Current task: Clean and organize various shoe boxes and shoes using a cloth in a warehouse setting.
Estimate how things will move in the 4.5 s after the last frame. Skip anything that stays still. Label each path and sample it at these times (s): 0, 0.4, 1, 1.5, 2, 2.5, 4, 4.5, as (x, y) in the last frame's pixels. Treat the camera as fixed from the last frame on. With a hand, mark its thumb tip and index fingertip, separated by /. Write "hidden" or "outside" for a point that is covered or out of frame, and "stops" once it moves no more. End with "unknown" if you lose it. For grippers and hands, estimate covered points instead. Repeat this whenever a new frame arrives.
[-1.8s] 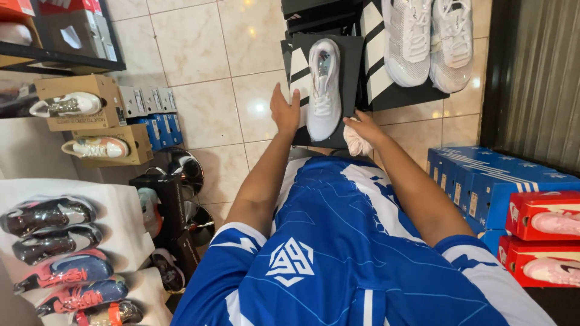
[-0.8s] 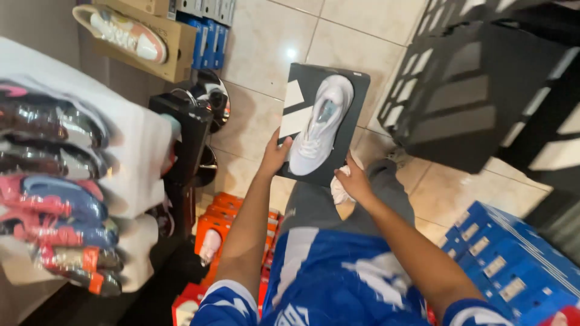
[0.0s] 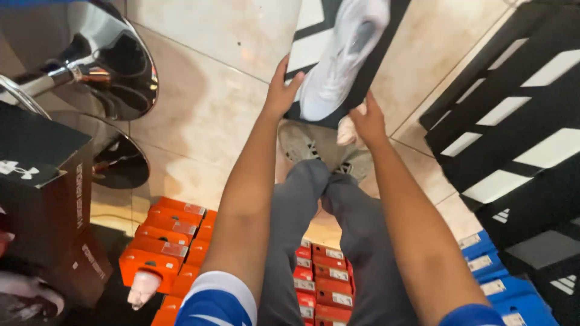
white sneaker: (343, 59) (349, 44) (382, 46) (402, 61) stops
black shoebox with white stripes: (340, 56) (344, 38) stops
pale pink cloth: (349, 128) (349, 119) (412, 197) outside outside outside outside outside
black shoebox with gray stripes: (548, 258) (548, 258) (548, 258) (548, 258) (548, 258) outside (563, 176) (560, 167)
left hand: (298, 73)/(287, 51) (317, 73)/(315, 54) (365, 106)/(355, 88) outside outside outside outside outside
right hand: (352, 109)/(360, 83) (359, 102)/(372, 84) (429, 176)/(432, 155) outside outside outside outside outside

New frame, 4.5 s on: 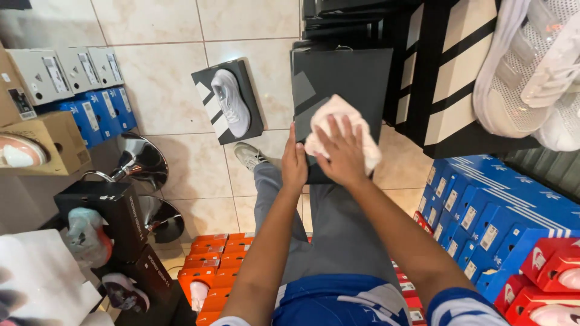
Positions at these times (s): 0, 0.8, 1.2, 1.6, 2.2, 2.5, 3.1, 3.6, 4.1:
pale pink cloth: (343, 131) (383, 75) (353, 191) (300, 207) (303, 135) (299, 54) (337, 188) (431, 115) (448, 75)
black shoebox with gray stripes: (340, 107) (340, 111) (344, 109) (350, 106) (351, 107) (351, 105) (342, 119) (363, 116) (362, 120)
left hand: (300, 143)/(293, 122) (307, 139)/(299, 121) (308, 138)/(300, 119) (311, 137)/(300, 116) (297, 121)/(290, 122) (298, 61)/(307, 58) (336, 183)/(334, 166) (428, 142)/(429, 113) (458, 113)/(465, 80)
right hand: (315, 146)/(317, 122) (394, 45)/(395, 41) (381, 181)/(373, 171) (327, 186)/(316, 177) (338, 152)/(373, 111) (335, 150)/(364, 115) (400, 178)/(389, 127) (434, 202)/(456, 148) (448, 203)/(453, 153)

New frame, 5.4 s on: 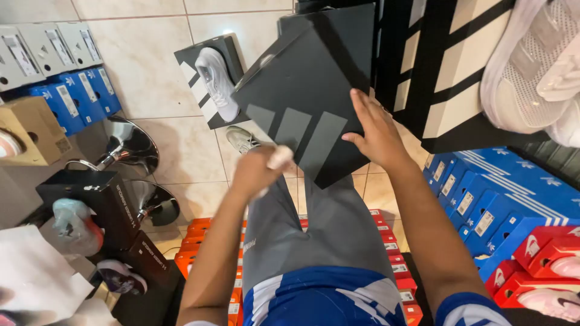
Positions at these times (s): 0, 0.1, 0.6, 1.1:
pale pink cloth: (278, 161) (241, 126) (237, 138) (238, 224)
black shoebox with gray stripes: (304, 104) (302, 103) (323, 128) (327, 188)
left hand: (286, 164)/(272, 153) (262, 131)/(244, 117) (264, 119)/(250, 115) (257, 200)/(248, 201)
right hand: (342, 137)/(354, 90) (344, 134)/(357, 90) (358, 164)/(366, 149) (377, 219)/(381, 191)

